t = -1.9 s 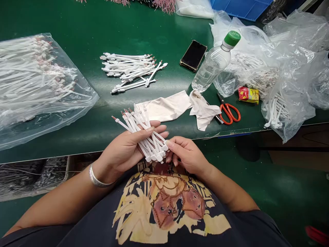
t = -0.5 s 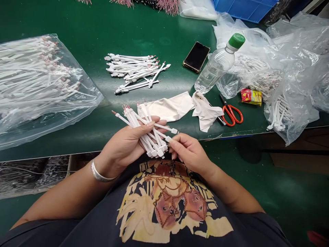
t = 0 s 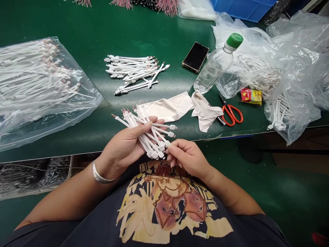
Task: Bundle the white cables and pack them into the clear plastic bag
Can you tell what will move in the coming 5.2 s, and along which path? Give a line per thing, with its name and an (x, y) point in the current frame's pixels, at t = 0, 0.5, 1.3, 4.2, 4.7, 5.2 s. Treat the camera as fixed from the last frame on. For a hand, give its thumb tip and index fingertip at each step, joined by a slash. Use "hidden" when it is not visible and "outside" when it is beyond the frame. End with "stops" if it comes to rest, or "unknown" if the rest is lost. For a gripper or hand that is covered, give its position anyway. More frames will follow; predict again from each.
bundle of white cables: (146, 134) (146, 135) (147, 136) hidden (146, 128) (150, 132)
right hand: (168, 146)/(168, 155) (171, 144)/(170, 153) (179, 133)/(168, 150) (261, 111)/(252, 115) (173, 143)/(164, 147) (173, 142)/(171, 149)

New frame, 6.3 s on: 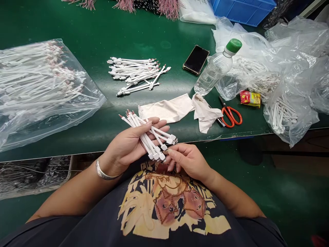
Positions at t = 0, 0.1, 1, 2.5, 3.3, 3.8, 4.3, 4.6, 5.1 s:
bundle of white cables: (149, 135) (148, 136) (145, 133) (146, 132) (146, 132) (146, 132) (139, 124) (133, 120) (135, 122)
left hand: (152, 125)/(158, 119) (152, 125)/(158, 120) (150, 122)/(157, 116) (149, 121)/(156, 115) (148, 120)/(155, 115) (147, 120)/(155, 115) (137, 110)/(146, 104) (132, 107)/(140, 100) (136, 108)/(143, 102)
right hand: (169, 151)/(165, 157) (171, 148)/(167, 156) (161, 159)/(160, 162) (161, 158)/(159, 153) (160, 156)/(159, 163) (160, 154)/(160, 161) (144, 155)/(145, 152) (142, 139)/(140, 148) (137, 151)/(141, 155)

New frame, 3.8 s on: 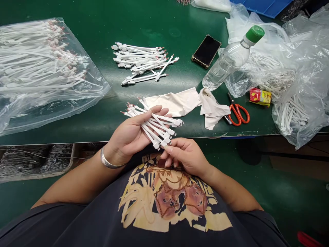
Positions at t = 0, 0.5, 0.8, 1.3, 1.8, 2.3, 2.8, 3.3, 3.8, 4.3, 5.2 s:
bundle of white cables: (151, 124) (144, 115) (139, 110) (141, 113) (161, 142) stops
left hand: (153, 112)/(161, 107) (143, 101)/(153, 94) (138, 96)/(147, 90) (142, 98)/(150, 92) (166, 154)/(183, 147) (168, 152)/(185, 139) (136, 153)/(145, 133) (161, 143)/(159, 164) (156, 142)/(152, 162) (156, 142)/(151, 161) (164, 145)/(171, 151)
right hand: (165, 147)/(164, 155) (149, 147)/(149, 145) (148, 131)/(144, 140) (142, 143)/(145, 148) (167, 156)/(156, 153) (158, 158)/(150, 153) (155, 155)/(147, 156) (150, 156)/(148, 164) (150, 153)/(145, 154) (150, 156)/(144, 153) (156, 159)/(148, 163)

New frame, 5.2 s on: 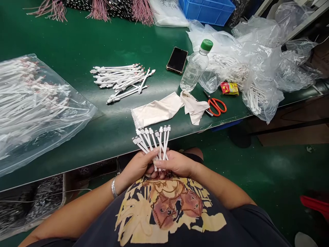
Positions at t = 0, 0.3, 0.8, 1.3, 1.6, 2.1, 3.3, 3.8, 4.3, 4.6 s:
bundle of white cables: (155, 146) (157, 147) (159, 148) (159, 148) (157, 151) (133, 154) (64, 130) (70, 133) (69, 126) (52, 118)
clear plastic bag of white cables: (32, 108) (32, 108) (32, 108) (32, 108) (32, 108) (32, 108) (6, 116) (9, 115) (6, 115) (3, 114)
left hand: (159, 150)/(168, 154) (161, 147)/(169, 148) (162, 146)/(172, 147) (161, 146)/(172, 148) (166, 158)/(176, 151) (112, 193)/(84, 120) (34, 139)/(44, 126) (52, 137)/(58, 133) (53, 137)/(59, 138) (50, 128)/(50, 126)
right hand: (155, 164)/(149, 170) (160, 164)/(150, 174) (165, 153)/(154, 174) (162, 149)/(154, 170) (155, 170)/(155, 177) (138, 165)/(145, 171) (85, 152)/(82, 137) (86, 152)/(83, 138) (84, 152)/(80, 134) (82, 153)/(80, 134)

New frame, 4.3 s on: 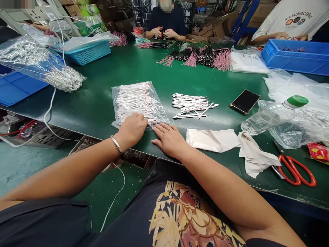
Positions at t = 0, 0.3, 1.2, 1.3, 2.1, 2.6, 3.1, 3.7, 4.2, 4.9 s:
bundle of white cables: (152, 121) (147, 113) hidden hidden hidden hidden hidden hidden hidden hidden
bundle of white cables: (189, 101) (189, 101) (189, 101) (189, 101) (194, 71) (227, 98) (224, 106) (215, 120) (214, 137) (208, 158)
left hand: (144, 124)/(144, 125) (144, 118)/(143, 117) (174, 104)/(174, 104) (181, 95)/(183, 90) (188, 81)/(187, 81) (222, 112)/(214, 117) (197, 102)/(214, 105) (187, 104)/(209, 106) (200, 123)/(206, 115) (219, 154)/(223, 163)
right hand: (152, 141)/(153, 128) (151, 141)/(153, 128) (165, 127)/(171, 116) (170, 117)/(178, 102) (175, 115)/(181, 104) (209, 88)/(197, 91) (213, 97)/(210, 100) (200, 112)/(199, 113) (198, 134)/(188, 138) (215, 175)/(191, 169)

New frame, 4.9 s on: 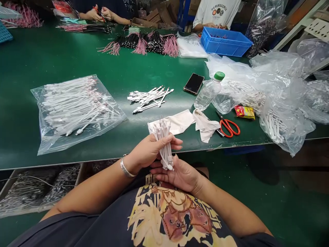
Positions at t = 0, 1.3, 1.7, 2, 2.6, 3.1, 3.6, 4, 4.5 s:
bundle of white cables: (164, 143) (167, 157) (167, 157) (168, 158) (167, 157) (165, 156) (165, 157) (163, 148) (163, 135)
small crumpled white cloth: (205, 126) (205, 126) (205, 126) (205, 126) (205, 126) (205, 126) (205, 126) (200, 117) (226, 114)
left hand: (173, 137)/(179, 143) (168, 160)/(168, 174) (168, 158)/(169, 179) (172, 158)/(179, 164) (175, 159)/(176, 168) (173, 164)/(174, 170) (170, 158)/(177, 163) (168, 151)/(171, 158) (170, 132)/(173, 138)
right hand: (174, 156)/(156, 159) (164, 168)/(160, 178) (167, 160)/(160, 179) (165, 168)/(160, 181) (181, 165)/(178, 169) (163, 170)/(163, 151) (194, 142)/(192, 134) (196, 120)/(201, 116) (257, 92)/(240, 98)

